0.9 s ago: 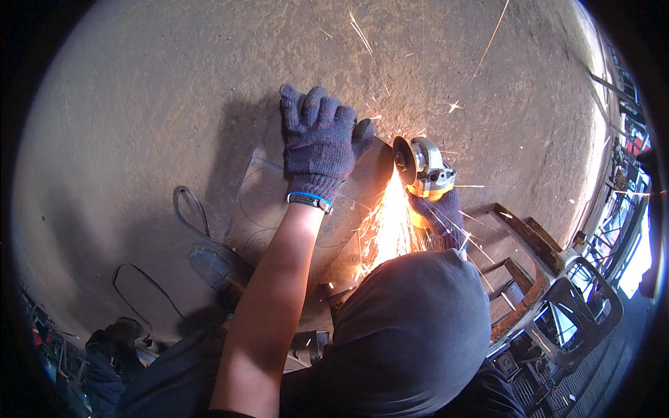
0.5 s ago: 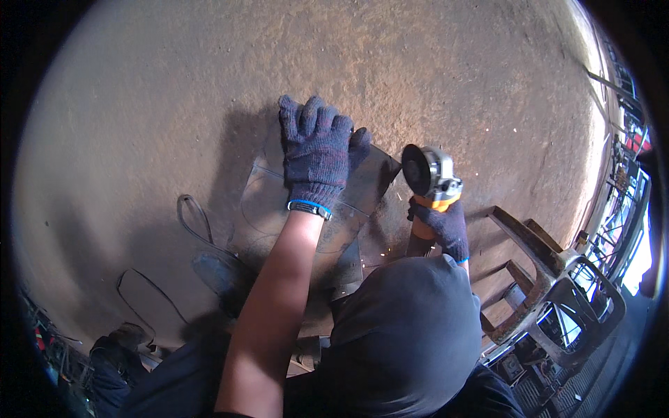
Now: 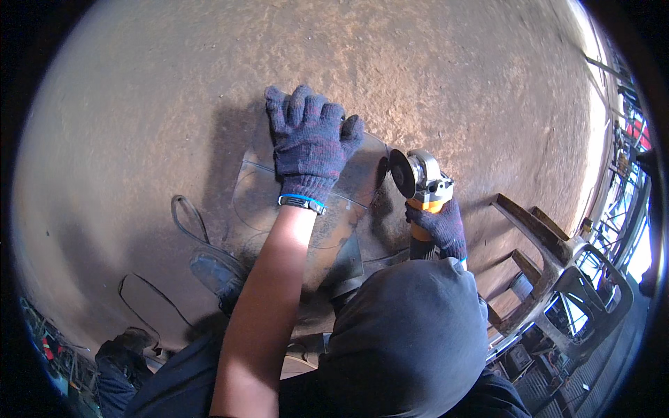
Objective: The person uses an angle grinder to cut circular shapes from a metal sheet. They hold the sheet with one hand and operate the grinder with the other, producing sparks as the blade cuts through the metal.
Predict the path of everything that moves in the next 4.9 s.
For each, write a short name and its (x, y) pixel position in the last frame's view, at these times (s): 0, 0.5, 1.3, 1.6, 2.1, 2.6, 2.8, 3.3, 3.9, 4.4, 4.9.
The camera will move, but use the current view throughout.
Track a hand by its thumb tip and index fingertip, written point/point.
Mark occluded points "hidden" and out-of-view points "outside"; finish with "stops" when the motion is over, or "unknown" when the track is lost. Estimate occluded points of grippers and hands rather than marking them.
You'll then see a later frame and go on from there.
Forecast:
yellow and black angle grinder: (428, 194) (428, 179) (420, 193) (417, 199) (415, 201) hidden hidden hidden hidden hidden hidden
left hand: (357, 122)/(337, 119) (358, 126)/(340, 120) (364, 154)/(341, 154) (372, 161)/(351, 157) (372, 160)/(353, 152) (362, 138)/(347, 110) (323, 120)/(307, 100) (190, 28)/(205, 38) outside (108, 37)/(131, 67) unknown
right hand: (409, 211)/(417, 188) (416, 198)/(423, 178) (321, 128)/(306, 99) (323, 132)/(310, 100) (324, 137)/(306, 101) (293, 117)/(278, 87) (263, 103)/(248, 75) outside unknown

